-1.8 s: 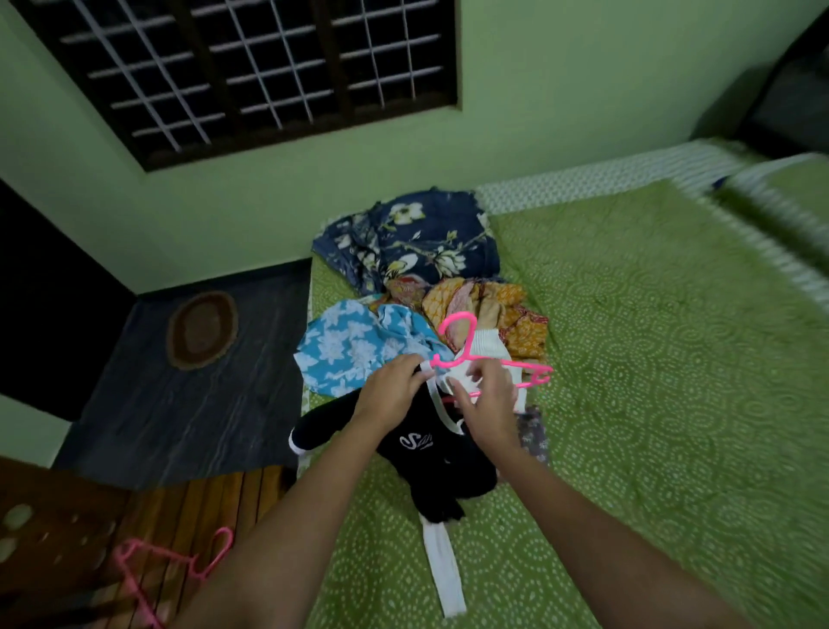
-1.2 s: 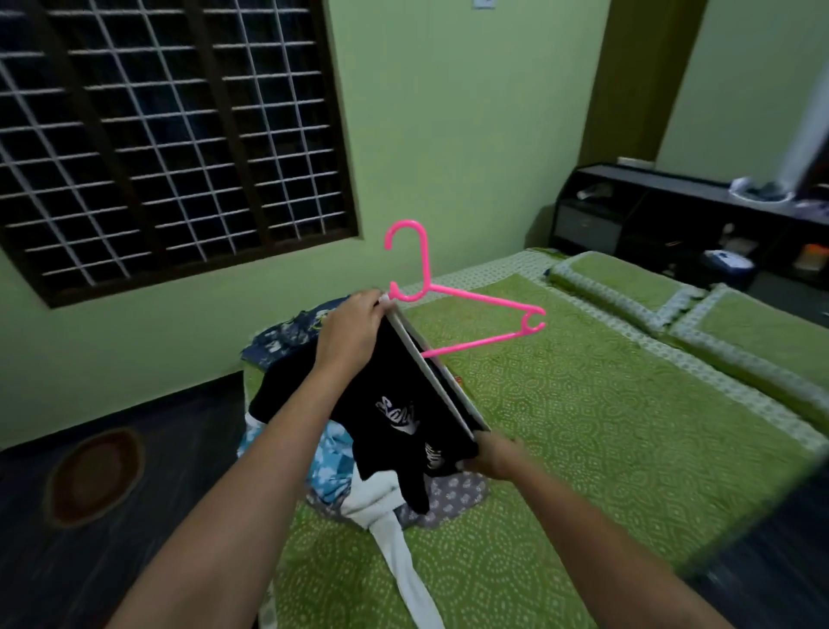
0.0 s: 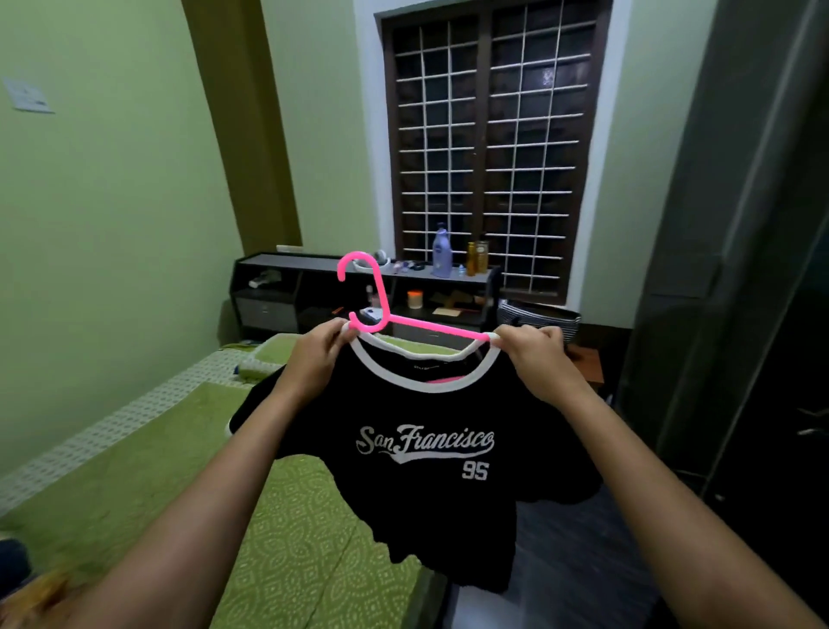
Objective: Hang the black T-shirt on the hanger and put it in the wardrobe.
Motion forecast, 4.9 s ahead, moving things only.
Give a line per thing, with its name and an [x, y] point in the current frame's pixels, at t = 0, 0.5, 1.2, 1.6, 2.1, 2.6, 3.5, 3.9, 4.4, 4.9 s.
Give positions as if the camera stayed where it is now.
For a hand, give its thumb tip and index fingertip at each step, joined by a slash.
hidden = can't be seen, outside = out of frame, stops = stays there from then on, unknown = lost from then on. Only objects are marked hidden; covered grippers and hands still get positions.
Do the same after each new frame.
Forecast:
black San Francisco T-shirt: [421, 454] [513, 398] [585, 311] [654, 299] [735, 285] [783, 224] outside outside outside outside
pink plastic hanger: [390, 323] [509, 293] [612, 243] [697, 238] [798, 243] outside outside outside outside outside
left hand: [354, 328]/[358, 335] [488, 286]/[489, 293] [552, 239]/[547, 246] [615, 234]/[613, 236] [760, 235]/[751, 240] outside outside outside outside outside
right hand: [498, 336]/[498, 353] [585, 308]/[584, 308] [655, 250]/[652, 261] [735, 250]/[729, 259] outside outside outside outside outside outside

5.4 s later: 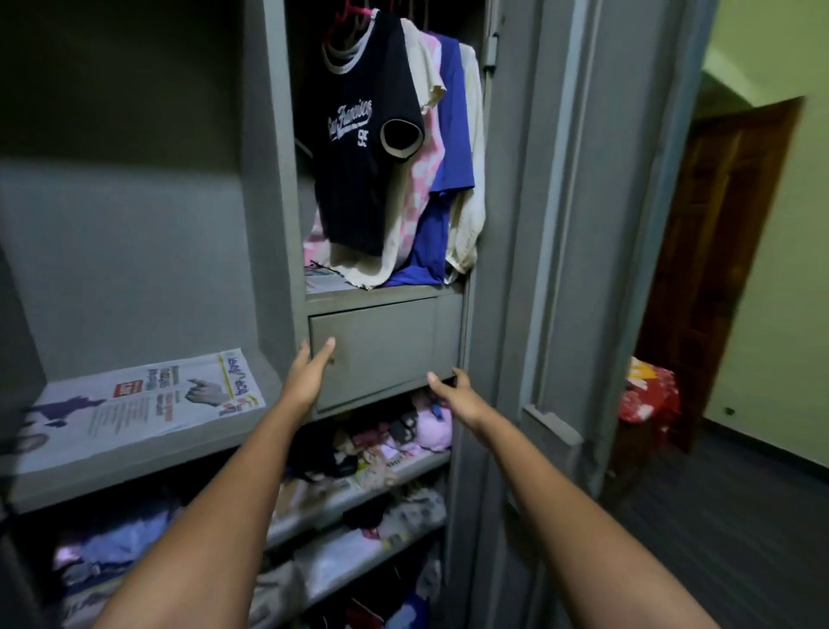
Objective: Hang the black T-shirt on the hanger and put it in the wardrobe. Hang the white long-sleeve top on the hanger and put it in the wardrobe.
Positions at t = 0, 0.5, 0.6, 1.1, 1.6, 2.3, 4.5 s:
left hand: [333, 341]/[306, 337] [695, 470]/[663, 456] outside/[793, 489] outside outside outside outside
right hand: [425, 377]/[453, 372] outside outside outside outside outside outside

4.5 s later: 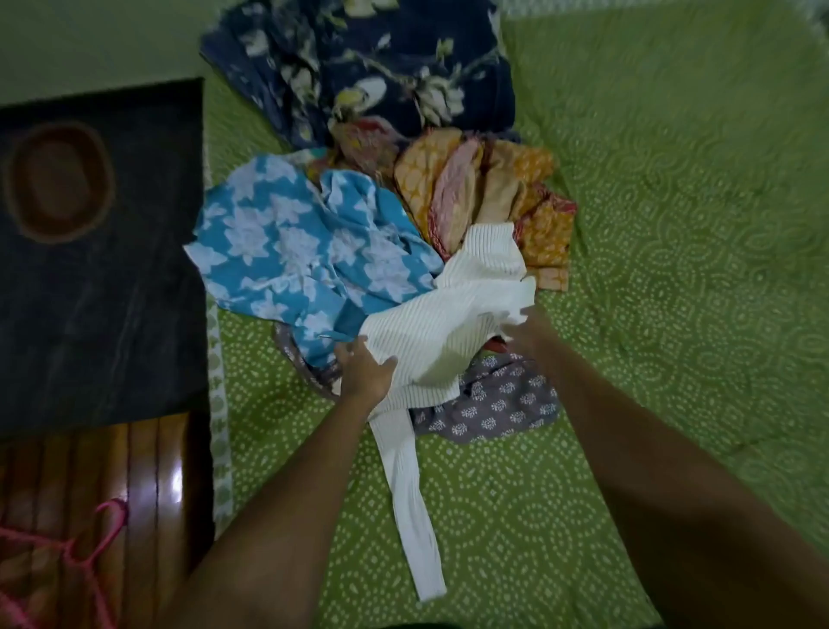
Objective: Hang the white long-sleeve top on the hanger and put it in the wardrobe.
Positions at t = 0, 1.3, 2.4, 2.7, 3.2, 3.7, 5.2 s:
white ribbed long-sleeve top: [440, 335] [438, 417] [211, 487] outside outside outside [436, 467]
left hand: [392, 356]/[367, 340] [406, 415]/[418, 379] unknown
right hand: [497, 320]/[519, 309] [468, 435]/[474, 400] unknown

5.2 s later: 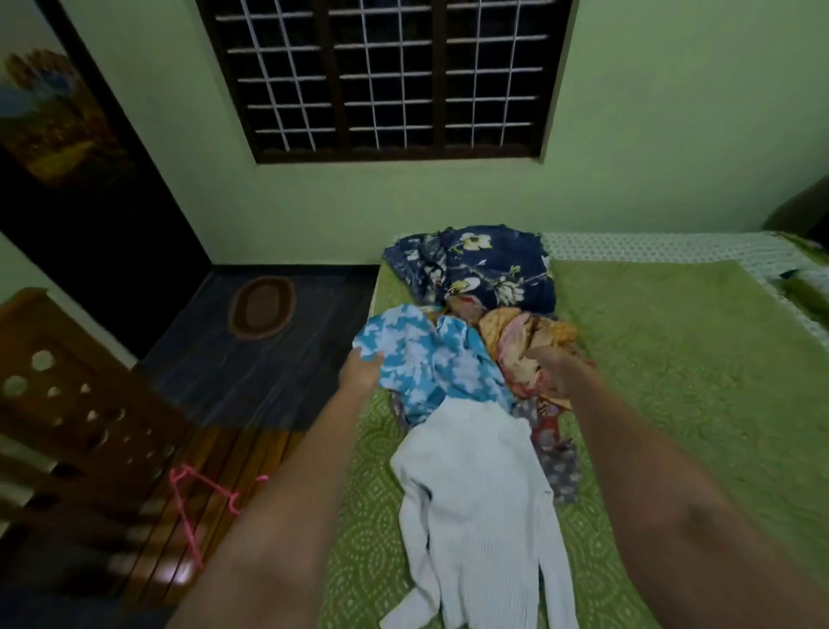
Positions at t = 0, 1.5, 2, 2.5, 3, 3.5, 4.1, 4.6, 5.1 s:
white ribbed long-sleeve top: [482, 506] [482, 506] [482, 506] [484, 503] [481, 505] [493, 500] [501, 464] [526, 432] [680, 561]
pink plastic hanger: [228, 503] [287, 472] [512, 432] [544, 425] [541, 427] [518, 412] [540, 376] [624, 354] [761, 441]
left hand: [377, 359]/[359, 359] [249, 486]/[252, 487] [464, 424]/[459, 425] [454, 409]/[454, 409] [445, 421]/[441, 421] [478, 422]/[475, 411] [502, 379]/[489, 381] [560, 343]/[549, 342] [667, 401]/[636, 401]
right hand: [511, 354]/[523, 361] [304, 442]/[299, 446] [520, 426]/[508, 431] [548, 413]/[537, 427] [544, 420]/[534, 434] [511, 401]/[513, 415] [526, 361]/[538, 361] [535, 436]/[551, 431] outside

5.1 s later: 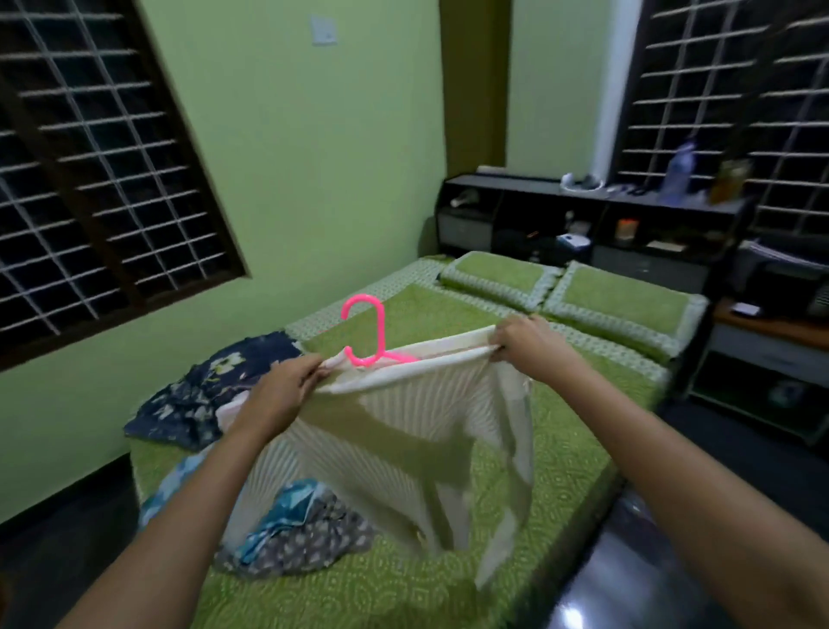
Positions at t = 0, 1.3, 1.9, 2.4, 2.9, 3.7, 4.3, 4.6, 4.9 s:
white ribbed long-sleeve top: [395, 441] [821, 267] outside outside outside outside hidden hidden hidden
pink plastic hanger: [382, 357] outside outside outside outside outside hidden hidden hidden
left hand: [330, 366]/[323, 378] [817, 143]/[799, 161] outside outside outside outside unknown
right hand: [492, 349]/[492, 346] outside outside outside outside outside unknown

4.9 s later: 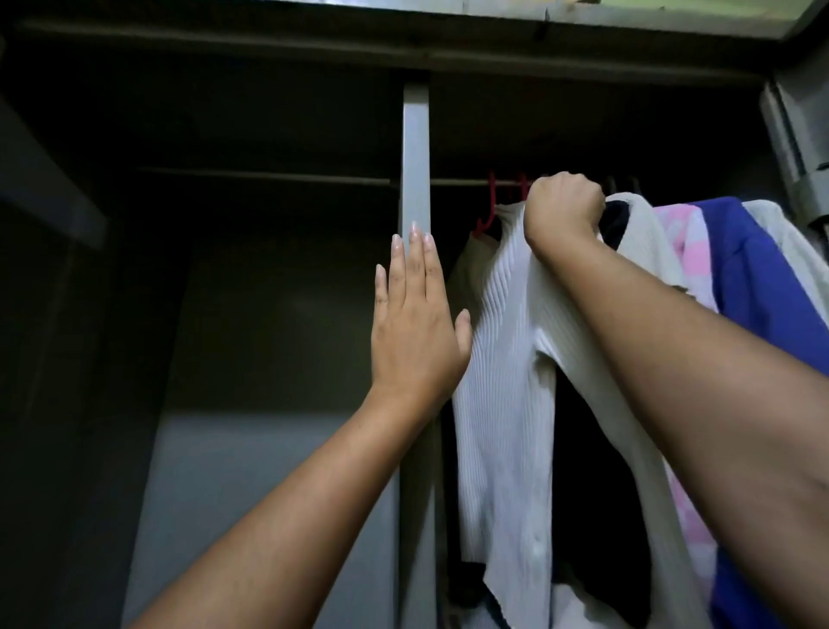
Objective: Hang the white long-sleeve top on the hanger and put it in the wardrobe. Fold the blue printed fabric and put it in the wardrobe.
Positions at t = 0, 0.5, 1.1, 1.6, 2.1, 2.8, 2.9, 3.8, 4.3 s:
white ribbed long-sleeve top: [512, 402] [517, 408] [515, 350] [497, 382] [509, 442] [509, 442] hidden hidden hidden
pink plastic hanger: [491, 218] [467, 230] [467, 230] hidden hidden hidden hidden hidden hidden
left hand: [463, 305]/[421, 232] [453, 397]/[406, 314] [438, 477]/[388, 390] [441, 485]/[392, 396] outside unknown
right hand: [560, 211]/[557, 213] [527, 385]/[595, 399] [460, 457]/[452, 485] outside outside unknown

